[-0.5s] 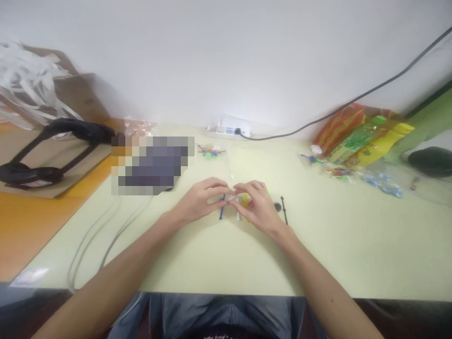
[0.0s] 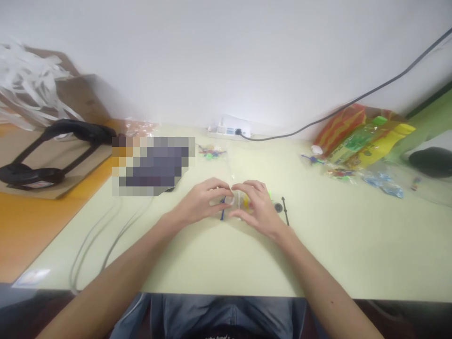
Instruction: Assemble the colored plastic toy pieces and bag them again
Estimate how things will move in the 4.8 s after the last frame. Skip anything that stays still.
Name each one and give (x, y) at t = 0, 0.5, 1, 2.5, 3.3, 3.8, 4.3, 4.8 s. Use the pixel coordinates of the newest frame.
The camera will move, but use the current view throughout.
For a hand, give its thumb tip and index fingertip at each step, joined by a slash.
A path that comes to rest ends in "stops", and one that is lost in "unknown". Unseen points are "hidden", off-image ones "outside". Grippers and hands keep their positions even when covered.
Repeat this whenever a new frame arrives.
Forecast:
white plastic arrow stick: (239, 206) (239, 206) (237, 214) (229, 210) (231, 197) (229, 201) (229, 201) (230, 208)
left hand: (229, 204)/(234, 198) (226, 199)/(224, 193) (226, 200)/(224, 193) (226, 196)/(228, 189) (229, 195)/(231, 190) (232, 200)/(234, 195) (232, 203)/(234, 196) (233, 206)/(236, 200)
right hand: (231, 208)/(233, 190) (244, 207)/(234, 204) (243, 210)/(235, 215) (236, 203)/(227, 207) (241, 195)/(236, 195) (240, 198)/(236, 201) (236, 200)/(237, 200) (236, 202)/(241, 201)

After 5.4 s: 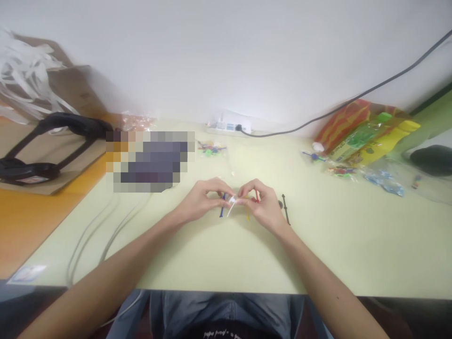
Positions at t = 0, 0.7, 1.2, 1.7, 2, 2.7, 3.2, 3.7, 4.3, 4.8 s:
right hand: (237, 199)/(244, 200) (258, 185)/(260, 192) (252, 196)/(253, 195) (250, 197)/(251, 199) (249, 197)/(250, 199) (249, 197)/(250, 199) (249, 197)/(250, 199) (243, 206)/(242, 195) (241, 206)/(238, 196) (244, 203)/(239, 196)

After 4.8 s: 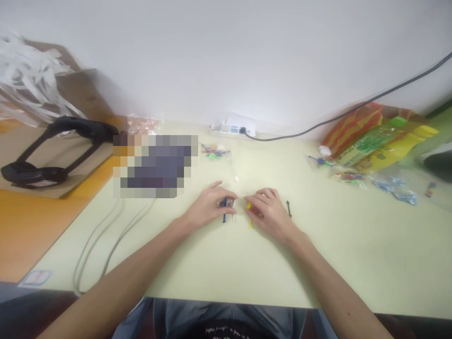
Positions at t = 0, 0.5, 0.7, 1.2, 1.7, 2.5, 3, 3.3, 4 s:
left hand: (237, 213)/(237, 201) (238, 217)/(241, 202) (238, 217)/(241, 201) (237, 218)/(240, 202) (235, 215)/(238, 203) (230, 213)/(232, 196) (227, 212)/(228, 198) (229, 214)/(229, 199) (231, 216)/(231, 199)

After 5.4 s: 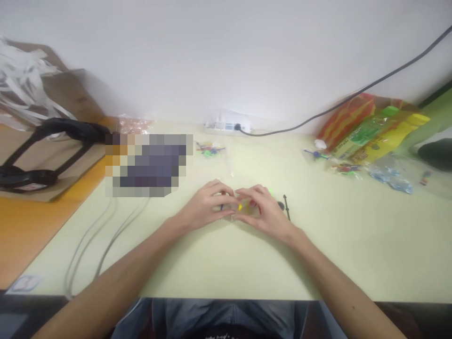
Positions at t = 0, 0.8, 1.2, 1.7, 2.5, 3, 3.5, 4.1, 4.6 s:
yellow plastic arrow stick: (249, 208) (242, 213) (242, 214) (242, 210) (235, 215) (237, 218) (239, 219) (251, 209) (241, 213)
left hand: (234, 211)/(239, 205) (233, 205)/(238, 198) (233, 205)/(239, 198) (233, 205)/(238, 197) (234, 206)/(240, 200) (237, 214)/(242, 205) (240, 213)/(244, 206) (241, 205)/(244, 198) (236, 206)/(244, 205)
right hand: (237, 217)/(236, 195) (249, 208)/(246, 208) (246, 208)/(241, 211) (252, 201)/(243, 204) (244, 212)/(244, 211) (245, 210)/(244, 214) (243, 208)/(246, 209) (267, 188)/(264, 188) (251, 211)/(251, 197)

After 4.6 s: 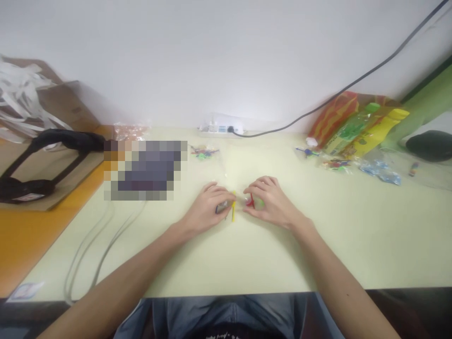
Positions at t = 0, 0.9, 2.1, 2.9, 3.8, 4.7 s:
red round toy piece: (249, 202) (241, 205) (234, 202) (233, 199) (237, 202) (236, 203)
red plastic arrow stick: (253, 202) (253, 202) (252, 201) (248, 195) (241, 202) (238, 204)
left hand: (230, 206)/(238, 204) (239, 218)/(246, 218) (234, 209)/(234, 202) stops
right hand: (244, 210)/(244, 196) (238, 226)/(235, 197) (255, 198)/(253, 202) (249, 195)/(249, 199) (241, 205)/(243, 204) (238, 203)/(242, 204)

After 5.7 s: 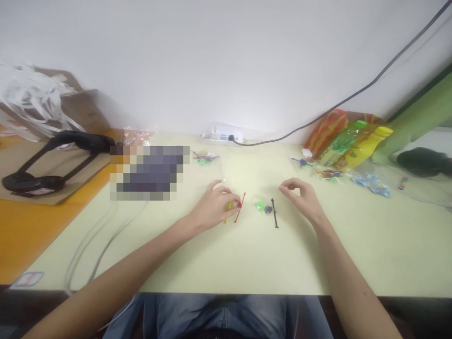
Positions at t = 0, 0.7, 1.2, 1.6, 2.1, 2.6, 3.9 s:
red plastic arrow stick: (240, 208) (237, 211) (236, 218) hidden hidden hidden hidden
green round toy piece: (260, 205) (257, 205) (254, 201) (252, 202) (249, 204) hidden (250, 203)
left hand: (240, 209)/(239, 207) (236, 211)/(240, 207) (247, 213)/(253, 200) (254, 208)/(257, 204) (253, 210)/(252, 203) (245, 204)/(255, 201) (250, 208)/(257, 200)
right hand: (279, 188)/(281, 191) (257, 209)/(256, 204) (257, 202)/(259, 200) (253, 205)/(255, 199) (263, 195)/(262, 200) (258, 206)/(259, 205) (260, 207)/(257, 209)

